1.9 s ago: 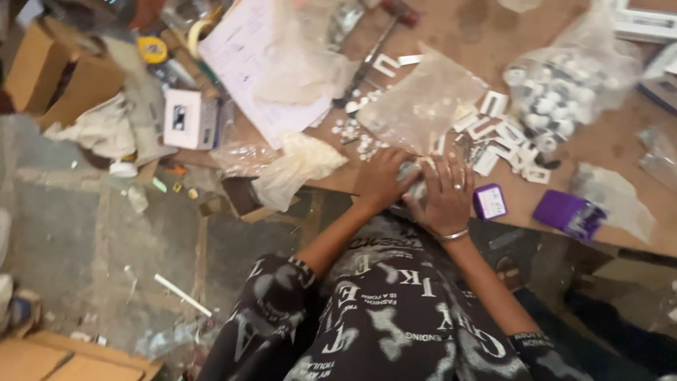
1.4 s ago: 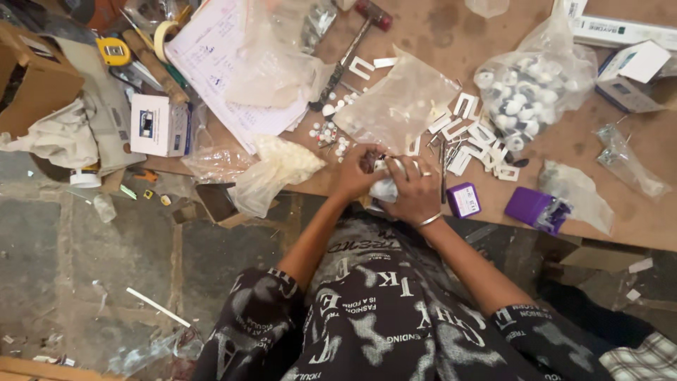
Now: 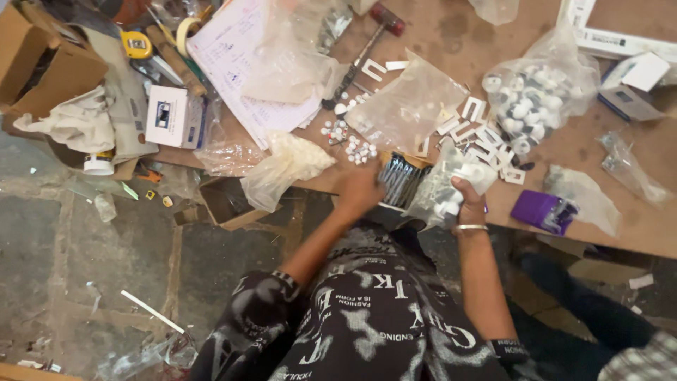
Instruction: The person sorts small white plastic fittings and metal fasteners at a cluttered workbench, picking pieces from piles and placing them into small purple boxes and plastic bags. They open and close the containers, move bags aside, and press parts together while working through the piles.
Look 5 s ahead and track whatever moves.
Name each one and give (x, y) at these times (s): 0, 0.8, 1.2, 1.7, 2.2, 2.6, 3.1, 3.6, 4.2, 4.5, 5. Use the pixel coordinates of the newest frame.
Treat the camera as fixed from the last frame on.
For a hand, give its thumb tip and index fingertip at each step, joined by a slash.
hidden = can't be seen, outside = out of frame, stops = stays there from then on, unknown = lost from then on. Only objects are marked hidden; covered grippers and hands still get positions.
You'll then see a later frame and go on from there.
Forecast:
small clear bag of white plastic fittings: (450, 185) (397, 187) (388, 187) (397, 191) (397, 200) (396, 204) (395, 196) (396, 185) (411, 191) (393, 186) (398, 191)
left hand: (380, 183)/(379, 162) (382, 177)/(382, 158) (382, 172)/(383, 158) (401, 196)/(396, 161) (406, 213)/(408, 169) (414, 217)/(413, 168) (410, 214)/(407, 162) (412, 198)/(410, 152) (416, 198)/(421, 163) (401, 199)/(410, 161) (397, 186)/(409, 161)
right hand: (455, 181)/(457, 168) (394, 202)/(402, 172) (378, 199)/(394, 168) (393, 199)/(411, 166) (388, 207)/(405, 164) (381, 205)/(402, 158) (376, 197)/(397, 147) (385, 191)/(399, 149) (426, 192)/(436, 177) (387, 176)/(406, 154) (413, 164)/(424, 151)

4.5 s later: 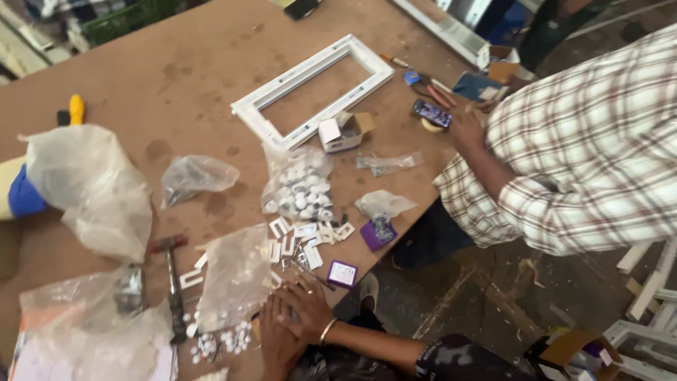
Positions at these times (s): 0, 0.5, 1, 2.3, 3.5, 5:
small clear bag of white plastic fittings: (294, 314) (303, 313) (310, 311) (314, 296) (313, 331) (306, 300)
left hand: (309, 315)/(285, 286) (298, 310)/(286, 286) (301, 305)/(287, 283) (339, 316)/(289, 278) (308, 325)/(297, 301) (325, 311)/(291, 278)
right hand: (281, 315)/(278, 285) (289, 286)/(287, 269) (293, 278)/(291, 274) (298, 245)/(292, 229) (301, 357)/(295, 304) (295, 322)/(286, 279)

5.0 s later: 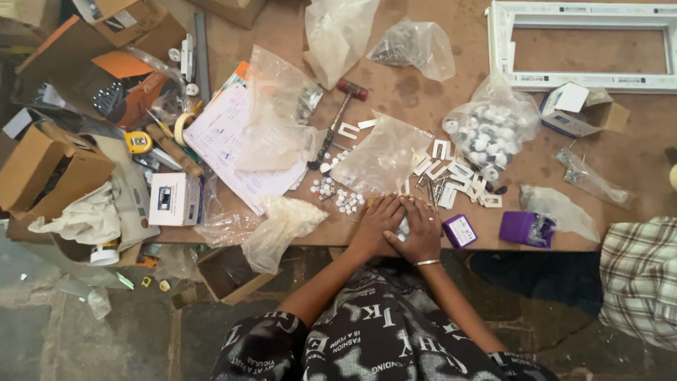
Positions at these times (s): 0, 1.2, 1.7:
small clear bag of white plastic fittings: (402, 226) (388, 253) (393, 245)
left hand: (407, 247)/(405, 201) (387, 252)/(390, 227) (389, 241)/(398, 218)
right hand: (382, 233)/(403, 198) (369, 261)/(388, 223) (374, 252)/(393, 215)

